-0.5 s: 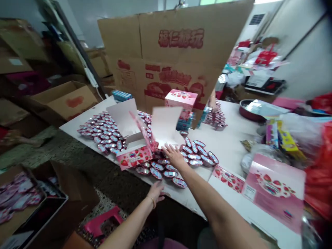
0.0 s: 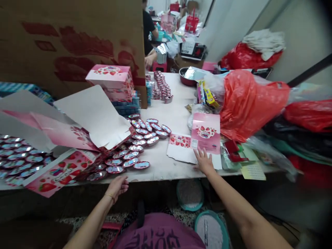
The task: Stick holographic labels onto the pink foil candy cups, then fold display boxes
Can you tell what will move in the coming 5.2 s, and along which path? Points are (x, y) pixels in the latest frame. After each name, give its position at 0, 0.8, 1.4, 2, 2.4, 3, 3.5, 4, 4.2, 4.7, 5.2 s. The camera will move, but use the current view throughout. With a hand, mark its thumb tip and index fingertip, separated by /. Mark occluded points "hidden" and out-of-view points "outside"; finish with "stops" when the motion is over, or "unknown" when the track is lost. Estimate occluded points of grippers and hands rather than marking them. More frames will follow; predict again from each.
pink strawberry display box blank: (200, 142) (273, 113) (259, 161) (250, 138) (188, 164) (189, 161) (185, 159) (185, 162) (189, 162) (183, 161) (182, 161)
right hand: (195, 165)/(194, 150) (304, 133)/(285, 131) (240, 132)/(233, 124) (258, 126)/(251, 126) (200, 174)/(197, 168) (186, 167)/(183, 159) (205, 170)/(204, 161) (185, 156)/(188, 145) (189, 151)/(188, 148) (187, 151)/(185, 150) (187, 152)/(180, 147)

